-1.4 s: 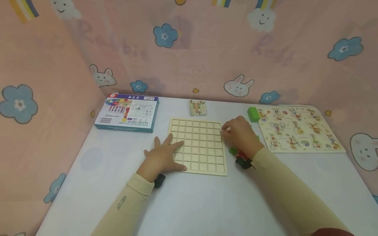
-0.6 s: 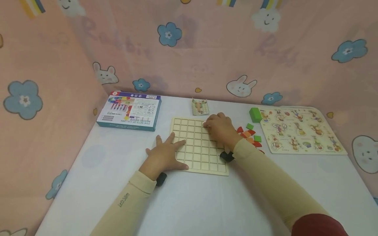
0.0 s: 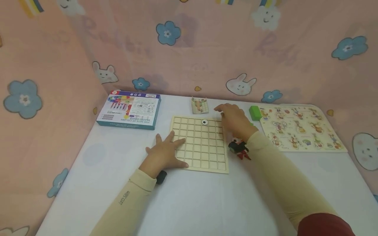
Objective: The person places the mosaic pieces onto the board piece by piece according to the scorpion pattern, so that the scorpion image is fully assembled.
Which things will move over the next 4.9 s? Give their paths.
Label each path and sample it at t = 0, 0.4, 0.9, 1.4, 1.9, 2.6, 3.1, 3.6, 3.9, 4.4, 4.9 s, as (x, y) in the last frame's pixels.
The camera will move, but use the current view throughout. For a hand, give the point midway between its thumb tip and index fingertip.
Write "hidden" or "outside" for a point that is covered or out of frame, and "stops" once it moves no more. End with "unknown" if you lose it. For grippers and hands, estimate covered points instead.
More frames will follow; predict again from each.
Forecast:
white eye tile: hidden (234, 140) (221, 134) (208, 129) (195, 122) (193, 121) stops
right hand: (223, 115) (240, 140) (239, 144) (240, 145) (201, 124) (196, 124) (197, 122) (224, 120) (245, 128) (244, 129) (245, 125)

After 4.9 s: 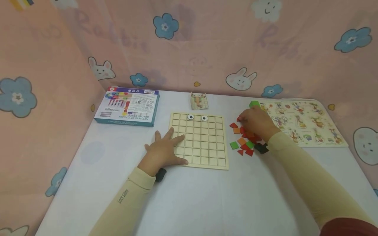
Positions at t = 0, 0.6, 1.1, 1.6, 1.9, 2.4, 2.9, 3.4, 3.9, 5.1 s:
red quarter-circle tile: (239, 120) (239, 120) (214, 119) stops
red quarter-circle tile: (233, 125) (233, 125) (233, 125) (233, 125) (233, 125) (233, 125) (233, 125) (233, 125) hidden (218, 125)
right hand: (245, 121) (245, 121) (221, 121) (217, 121) (219, 122) (229, 114) (246, 127) (238, 128) (237, 128) (223, 128)

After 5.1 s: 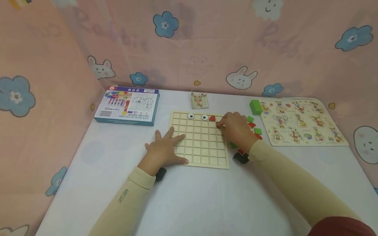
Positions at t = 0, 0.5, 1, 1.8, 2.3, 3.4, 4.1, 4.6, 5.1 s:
green square tile: (250, 119) (250, 119) (249, 118) (214, 124) stops
green square tile: (258, 131) (258, 131) (258, 131) (258, 131) (258, 131) (257, 130) (243, 119) (185, 121) (182, 122)
right hand: (223, 128) (235, 118) (254, 121) (222, 127) (219, 127) (262, 135) (247, 124) (191, 121) (188, 124)

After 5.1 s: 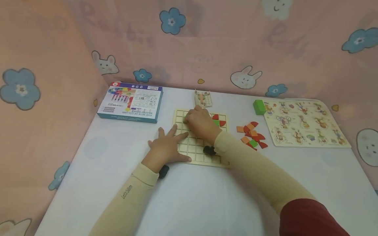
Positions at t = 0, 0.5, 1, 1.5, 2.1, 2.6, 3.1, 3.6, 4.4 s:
orange square tile: (240, 129) (240, 129) (240, 129) (240, 129) (213, 123) (199, 121) stops
right hand: (191, 123) (195, 119) (244, 129) (245, 133) (218, 127) (205, 122) (206, 125) (208, 122) (257, 135)

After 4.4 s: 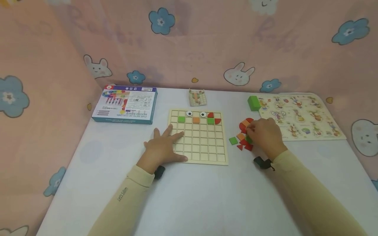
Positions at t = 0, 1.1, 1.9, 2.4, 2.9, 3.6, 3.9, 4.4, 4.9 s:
orange square tile: (248, 130) (222, 130) (196, 127) stops
orange square tile: (246, 123) (246, 123) (246, 123) (246, 123) (246, 123) (246, 123) (245, 124) (234, 125) (197, 133)
right hand: (252, 131) (227, 129) (202, 129) (204, 126) (248, 123) (252, 126) (250, 126) (236, 126) (203, 134)

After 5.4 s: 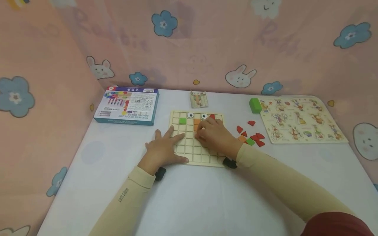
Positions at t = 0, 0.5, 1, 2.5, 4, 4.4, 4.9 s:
orange square tile: (242, 138) (242, 138) hidden (241, 139) (197, 142) stops
right hand: (202, 139) (204, 138) (220, 120) (244, 142) (201, 146) (202, 146) (227, 133)

